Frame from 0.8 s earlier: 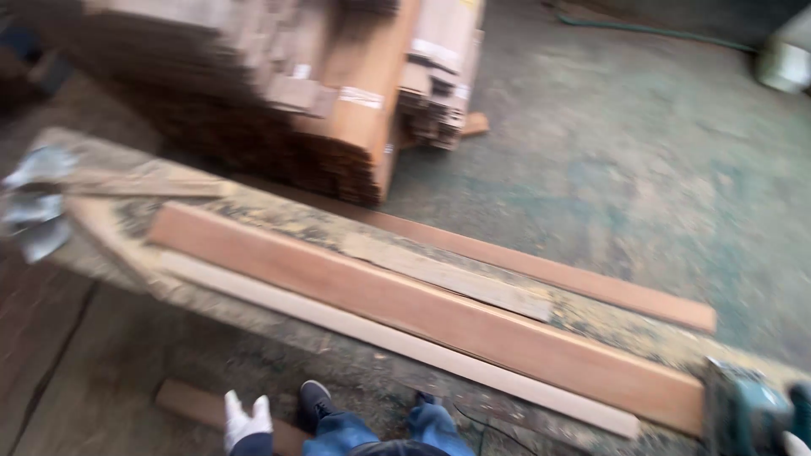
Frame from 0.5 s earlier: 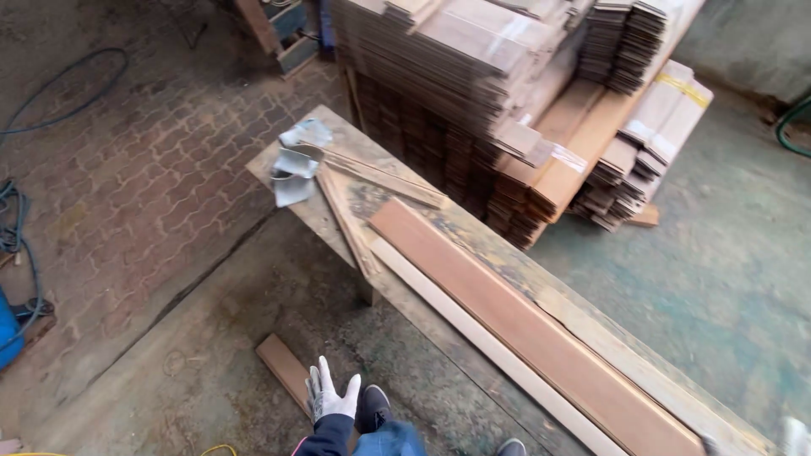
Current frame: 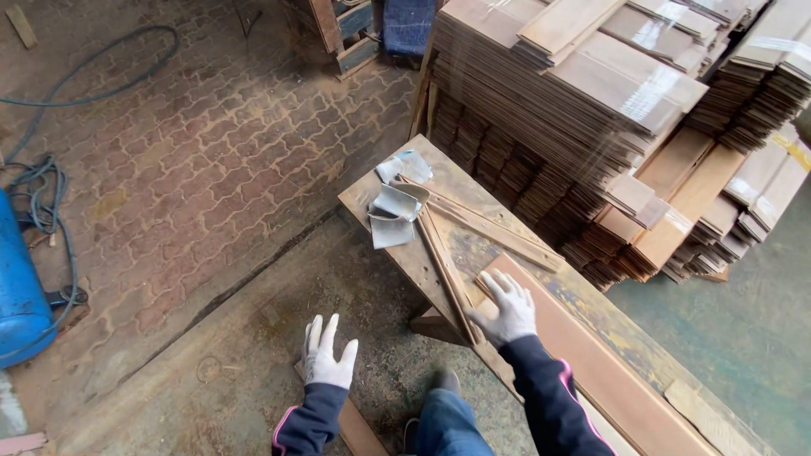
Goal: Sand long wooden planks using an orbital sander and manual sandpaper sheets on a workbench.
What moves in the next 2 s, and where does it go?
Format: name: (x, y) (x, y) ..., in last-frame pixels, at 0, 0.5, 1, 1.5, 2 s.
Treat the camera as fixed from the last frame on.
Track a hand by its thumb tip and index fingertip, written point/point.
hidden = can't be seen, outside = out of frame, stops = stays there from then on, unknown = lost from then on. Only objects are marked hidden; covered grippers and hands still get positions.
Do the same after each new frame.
curled brown sandpaper sheet: (412, 191) (404, 190) (407, 203) (506, 317) (578, 380)
folded gray-blue sandpaper sheet: (395, 203) (395, 203) (390, 211) (455, 238) (515, 299)
left hand: (356, 343)/(334, 315) (371, 226)/(371, 207) (374, 205)/(392, 185) (445, 233)/(460, 220) (506, 301)/(527, 293)
right hand: (467, 309)/(487, 272) (406, 188)/(420, 185) (415, 201)/(417, 200) (532, 338)/(537, 341) (546, 400)/(609, 390)

